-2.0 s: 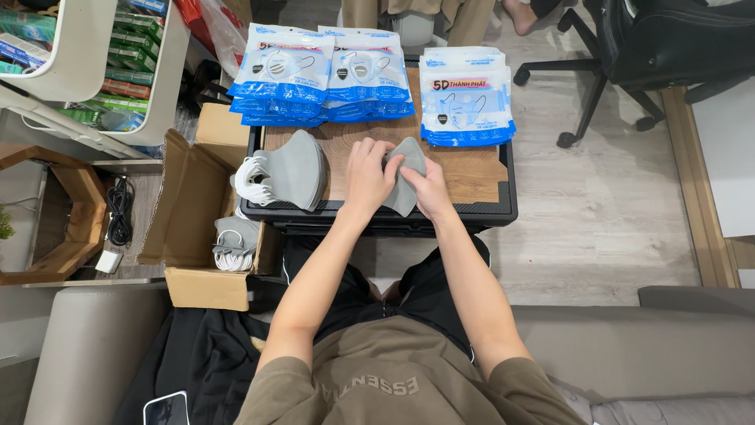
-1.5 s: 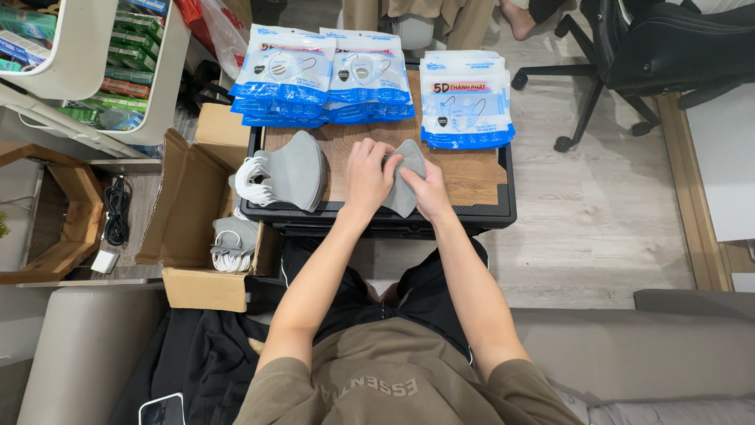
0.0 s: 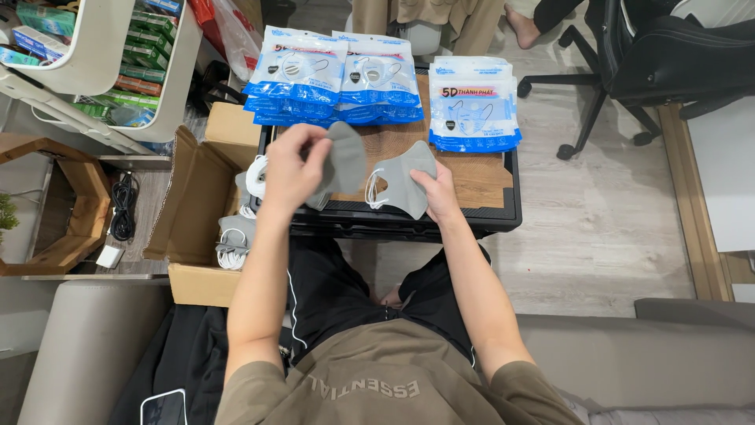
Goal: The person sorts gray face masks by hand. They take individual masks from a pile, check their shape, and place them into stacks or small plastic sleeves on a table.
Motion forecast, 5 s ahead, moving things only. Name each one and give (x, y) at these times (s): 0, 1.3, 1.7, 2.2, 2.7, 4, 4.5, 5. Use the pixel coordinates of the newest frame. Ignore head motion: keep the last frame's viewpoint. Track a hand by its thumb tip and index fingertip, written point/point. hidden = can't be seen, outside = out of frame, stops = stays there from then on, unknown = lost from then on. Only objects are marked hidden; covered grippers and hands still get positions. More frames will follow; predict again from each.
gray face mask: hidden (309, 170) (309, 170) (309, 170) (311, 166) (412, 177) hidden hidden
left hand: (328, 140)/(329, 138) (396, 153)/(392, 145) (321, 138)/(315, 130) (308, 148)/(299, 138) (301, 142)/(294, 139) (414, 153)/(407, 149) (409, 152)/(406, 146) (316, 139)/(314, 130)
right hand: (410, 170)/(411, 160) (411, 170)/(410, 157) (410, 168)/(407, 159) (407, 167)/(405, 159) (410, 166)/(411, 153) (432, 154)/(416, 150) (412, 163)/(413, 152) (412, 165)/(412, 155)

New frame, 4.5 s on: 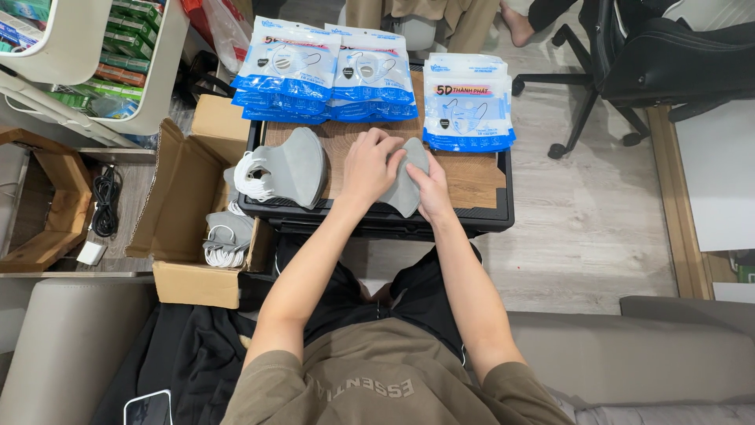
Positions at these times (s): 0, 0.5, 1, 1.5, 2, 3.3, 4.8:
gray face mask: (293, 168) (293, 168) (293, 168) (305, 167) (305, 167) (409, 179) hidden
left hand: (403, 151)/(400, 144) (308, 136)/(306, 126) (306, 145)/(288, 135) (302, 146)/(287, 136) (307, 154)/(285, 140) (405, 159)/(400, 151) (300, 140)/(288, 132)
right hand: (406, 163)/(408, 151) (406, 164)/(407, 154) (406, 164)/(407, 154) (406, 165)/(407, 154) (406, 165)/(407, 154) (429, 153)/(412, 151) (406, 166)/(406, 156)

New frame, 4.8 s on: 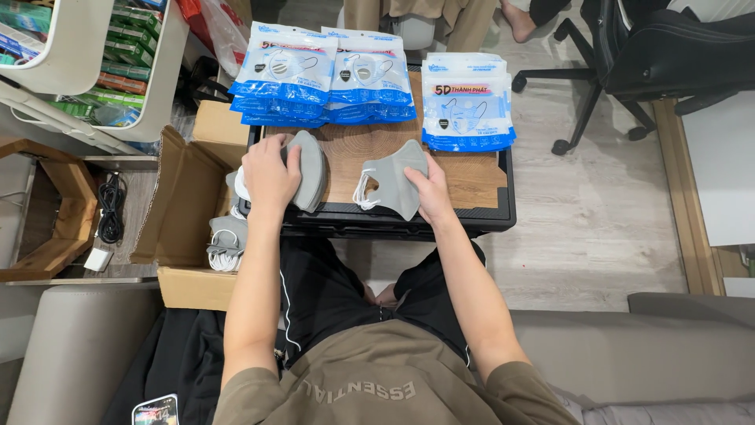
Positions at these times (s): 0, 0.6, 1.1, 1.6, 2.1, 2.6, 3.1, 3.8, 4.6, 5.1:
bunch of gray face masks: (395, 181) (397, 180) (397, 181) (411, 181) (409, 180) (411, 179) (410, 180) (397, 181) (397, 181) (405, 182)
gray face mask: (304, 170) (305, 169) (305, 159) (404, 180) (410, 180) (411, 179) (410, 181) hidden hidden hidden
gray face mask: hidden hidden hidden (291, 171) (291, 171) (291, 171) (291, 171) (291, 171) (306, 171) (367, 177)
left hand: (299, 145)/(287, 137) (300, 147)/(287, 143) (292, 134)/(289, 133) (400, 155)/(397, 154) (402, 155)/(400, 150) (402, 154)/(405, 148) (402, 155)/(406, 148) (335, 146)/(342, 133) (293, 148)/(286, 145) (355, 150)/(356, 147)
right hand: (405, 168)/(406, 158) (406, 168)/(407, 158) (408, 166)/(409, 156) (436, 153)/(412, 151) (425, 155)/(413, 150) (433, 153)/(414, 147) (430, 153)/(412, 148) (409, 168)/(408, 154) stops

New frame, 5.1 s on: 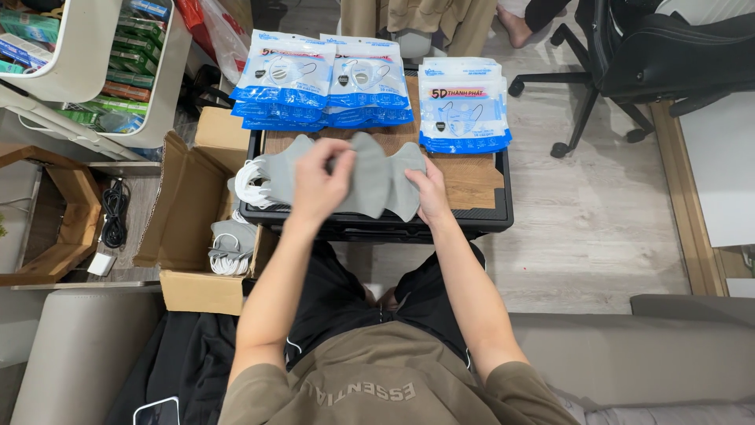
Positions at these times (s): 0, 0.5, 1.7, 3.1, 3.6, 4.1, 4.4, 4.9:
gray face mask: (362, 176) (406, 182) hidden hidden hidden hidden hidden hidden
gray face mask: (284, 172) (284, 172) (284, 172) (301, 171) (364, 175) (405, 182) (404, 182) hidden
left hand: (351, 151)/(353, 148) (402, 160)/(398, 158) (339, 141)/(336, 142) (289, 148)/(282, 151) (356, 151)/(354, 153) (401, 159)/(393, 159) stops
right hand: (406, 170)/(405, 157) (422, 158)/(409, 152) (406, 168)/(405, 154) (406, 168)/(405, 153) (407, 168)/(406, 153) (422, 159)/(409, 153) (422, 158)/(409, 152) (408, 166)/(406, 154)

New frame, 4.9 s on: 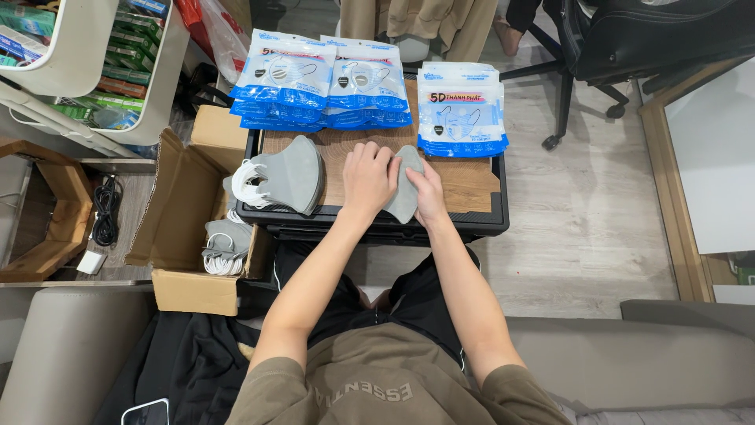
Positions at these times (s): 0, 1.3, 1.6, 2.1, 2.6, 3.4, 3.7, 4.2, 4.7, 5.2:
bunch of gray face masks: (402, 185) (392, 185) (392, 185) (407, 185) (405, 186) (380, 182) (394, 186) (413, 182) (416, 210) (446, 218)
blue and white plastic mask pouch: (461, 118) (461, 118) (461, 118) (461, 118) (461, 118) (462, 117) (449, 136) (360, 182) (360, 194) (361, 192)
gray face mask: (290, 175) (290, 175) (301, 171) (385, 182) (407, 184) hidden hidden hidden hidden hidden
left hand: (398, 158)/(389, 162) (307, 154)/(287, 145) (292, 147)/(286, 147) (382, 157)/(377, 156) (401, 160)/(394, 161) (443, 149)/(444, 149) (407, 145)/(412, 144) (400, 221)/(393, 189) (392, 220)/(395, 197) (396, 211)/(399, 212)
right hand: (406, 169)/(404, 157) (406, 169)/(405, 159) (407, 169)/(405, 159) (416, 162)/(408, 152) (406, 169)/(404, 157) (400, 176)/(398, 158) (401, 165)/(405, 145) (403, 182)/(408, 168) (409, 214)/(415, 194) (456, 225)/(458, 203)

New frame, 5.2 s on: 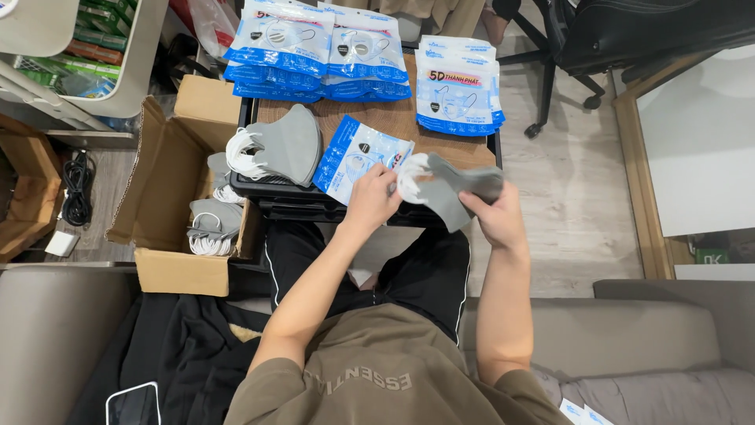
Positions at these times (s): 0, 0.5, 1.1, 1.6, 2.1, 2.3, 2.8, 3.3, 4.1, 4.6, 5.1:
bunch of gray face masks: (451, 189) (425, 188) (446, 188) (448, 190) hidden hidden hidden hidden hidden hidden hidden
blue and white plastic mask pouch: (363, 164) (368, 169) (391, 168) (406, 166) (418, 183) (432, 188) (395, 250) (389, 233) (394, 244) (389, 243) (385, 244)
left hand: (399, 184)/(401, 185) (414, 181)/(411, 181) (415, 196)/(427, 183) (424, 197)/(434, 192) (447, 227)/(454, 223) (434, 241)/(448, 211) (380, 241)/(376, 211) (362, 220)/(363, 222) (394, 239)/(394, 243) (390, 242)/(387, 243) (381, 238)/(381, 239)
right hand: (460, 196)/(463, 174) (418, 190)/(420, 183) (427, 187)/(438, 188) (421, 185)/(432, 183) (437, 195)/(442, 179) (442, 205)/(447, 183) (432, 246)/(436, 249) (418, 243)/(422, 227) (396, 242)/(401, 247) (405, 242)/(408, 249) (411, 245)/(410, 248)

